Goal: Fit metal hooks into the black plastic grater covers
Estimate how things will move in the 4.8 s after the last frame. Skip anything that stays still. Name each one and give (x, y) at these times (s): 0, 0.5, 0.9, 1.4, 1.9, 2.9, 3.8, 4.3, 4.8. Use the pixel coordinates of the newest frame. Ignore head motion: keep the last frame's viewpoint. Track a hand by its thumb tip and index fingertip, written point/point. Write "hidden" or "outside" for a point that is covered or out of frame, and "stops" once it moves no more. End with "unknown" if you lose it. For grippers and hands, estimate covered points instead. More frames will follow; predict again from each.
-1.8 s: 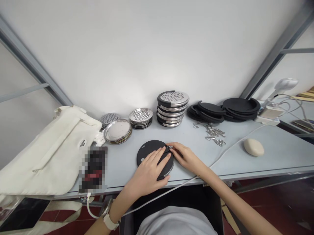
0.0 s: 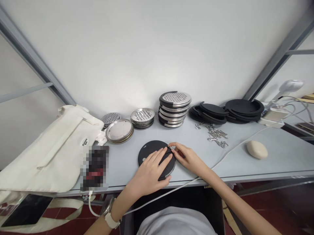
right hand: (174, 151)/(168, 146) (174, 151)/(169, 149) (175, 149)/(168, 148) (175, 149)/(174, 151) (179, 144)/(177, 147) (173, 149)/(174, 154) (173, 150)/(175, 156) (174, 149)/(174, 153) (172, 148)/(173, 153)

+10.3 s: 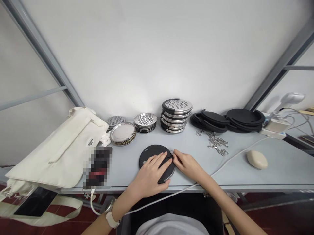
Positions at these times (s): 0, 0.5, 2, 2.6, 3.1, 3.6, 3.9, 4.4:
right hand: (174, 156)/(175, 160) (174, 157)/(176, 162) (175, 155)/(170, 154) (174, 158)/(171, 156) (175, 156)/(170, 155) (175, 155)/(168, 152) stops

